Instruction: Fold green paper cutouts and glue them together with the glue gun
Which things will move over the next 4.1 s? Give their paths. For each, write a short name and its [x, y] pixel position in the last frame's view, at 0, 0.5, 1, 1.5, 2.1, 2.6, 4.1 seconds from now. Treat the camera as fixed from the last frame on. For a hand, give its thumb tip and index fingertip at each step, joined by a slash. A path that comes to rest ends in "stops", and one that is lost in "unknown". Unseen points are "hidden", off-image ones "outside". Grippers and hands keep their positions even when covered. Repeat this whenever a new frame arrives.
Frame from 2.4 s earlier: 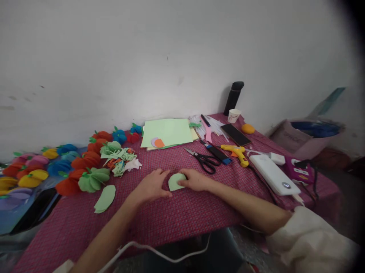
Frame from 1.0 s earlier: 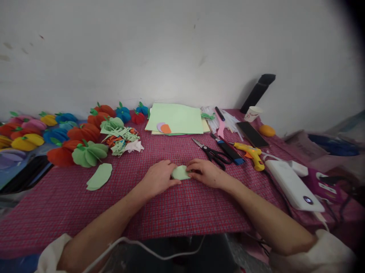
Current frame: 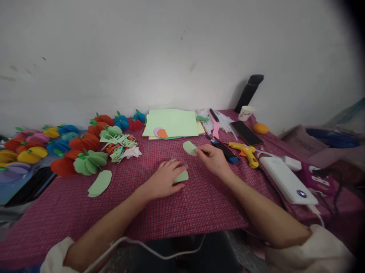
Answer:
folded green paper cutout: [190, 148] [189, 152] [189, 151] [178, 184] [183, 181] [189, 162] [185, 178]
stack of folded green paper cutouts: [182, 177] [172, 174] [164, 171] [156, 169] [149, 169] stops
left hand: [183, 183]/[188, 167] [183, 180]/[185, 178] [167, 170]/[173, 162] [157, 172]/[158, 163] [167, 195]/[163, 178] [189, 194]/[186, 170] [175, 188]/[182, 177]
right hand: [197, 150]/[193, 153] [194, 152]/[192, 157] [194, 152]/[192, 155] [185, 188]/[185, 189] [189, 188]/[188, 187] [196, 163]/[195, 165] [195, 182]/[193, 176]

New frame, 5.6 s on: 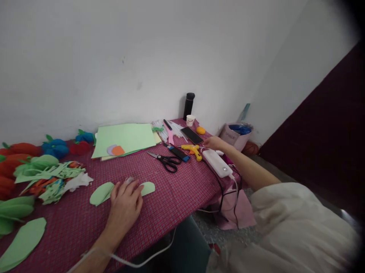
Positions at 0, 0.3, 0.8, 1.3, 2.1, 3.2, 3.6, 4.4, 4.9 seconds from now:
yellow hot glue gun: [193, 149] [192, 149] [192, 144] [193, 138] [168, 163] [161, 168] [155, 173] [154, 175] [152, 177]
left hand: [140, 194]/[144, 187] [140, 194]/[145, 187] [140, 194]/[144, 187] [139, 194]/[144, 188] [129, 201]/[134, 197] [151, 209]/[153, 201] [164, 208]/[152, 193] stops
right hand: [206, 147]/[204, 146] [190, 153]/[197, 150] [192, 150]/[197, 148] [191, 148]/[191, 148] [167, 171]/[164, 171] [158, 180]/[160, 181] [155, 184]/[155, 183] [153, 186]/[154, 183] [152, 188]/[149, 184]

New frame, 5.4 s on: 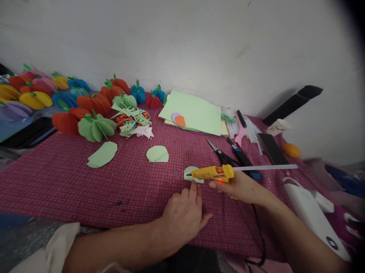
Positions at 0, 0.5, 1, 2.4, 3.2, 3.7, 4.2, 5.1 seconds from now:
yellow hot glue gun: [217, 174] [216, 174] [214, 174] [216, 171] [217, 170] [223, 169] [229, 171] [238, 176]
right hand: [209, 184]/[204, 178] [209, 185]/[203, 178] [207, 184]/[201, 176] [210, 180]/[203, 174] [210, 178]/[203, 170] [216, 178]/[207, 168] [222, 180]/[213, 171] [230, 185]/[223, 180]

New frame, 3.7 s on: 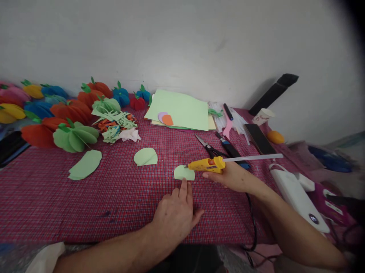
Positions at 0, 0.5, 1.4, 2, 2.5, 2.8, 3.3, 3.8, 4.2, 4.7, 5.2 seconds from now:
yellow hot glue gun: [210, 165] [216, 166] [225, 169] [222, 172] [222, 171] [220, 170] [216, 166] [209, 165] [206, 166] [205, 168] [217, 163]
right hand: [204, 174]/[195, 165] [210, 176]/[201, 168] [218, 180]/[212, 175] [217, 183]/[211, 177] [216, 183]/[208, 175] [215, 180]/[207, 171] [210, 176]/[201, 168] [204, 173]/[197, 165] [200, 175]/[193, 167] [198, 178]/[190, 170] [210, 174]/[208, 175]

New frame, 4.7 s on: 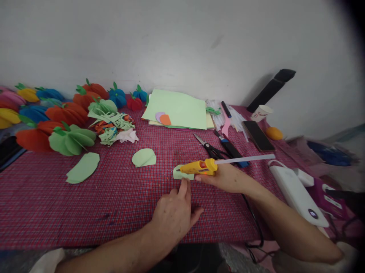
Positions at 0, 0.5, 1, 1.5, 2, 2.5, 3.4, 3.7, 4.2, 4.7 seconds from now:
yellow hot glue gun: [203, 168] [215, 162] [227, 171] [223, 173] [222, 173] [221, 174] [214, 166] [209, 164] [203, 164] [200, 168]
left hand: [198, 207]/[188, 182] [197, 205]/[189, 182] [175, 196]/[185, 178] stops
right hand: [197, 178]/[189, 170] [209, 173]/[207, 174] [220, 183]/[221, 185] [215, 184]/[214, 182] [214, 185]/[213, 181] [213, 186]/[210, 181] [207, 177]/[202, 173] [202, 175]/[196, 168] [198, 175]/[195, 171] [195, 179]/[194, 175]

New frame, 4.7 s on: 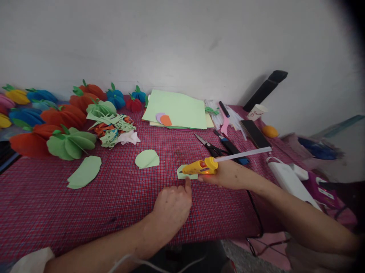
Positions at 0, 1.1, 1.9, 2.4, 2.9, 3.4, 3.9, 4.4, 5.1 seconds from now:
yellow hot glue gun: [204, 167] [224, 166] [218, 165] [223, 170] [222, 169] [215, 163] [207, 163] [205, 165] [203, 167]
right hand: [201, 178]/[198, 174] [218, 178]/[213, 175] [213, 175]/[205, 169] [218, 182]/[212, 177] [217, 181]/[214, 178] [210, 173]/[202, 166] [204, 174]/[195, 168] [202, 177]/[194, 170] [202, 180]/[197, 176]

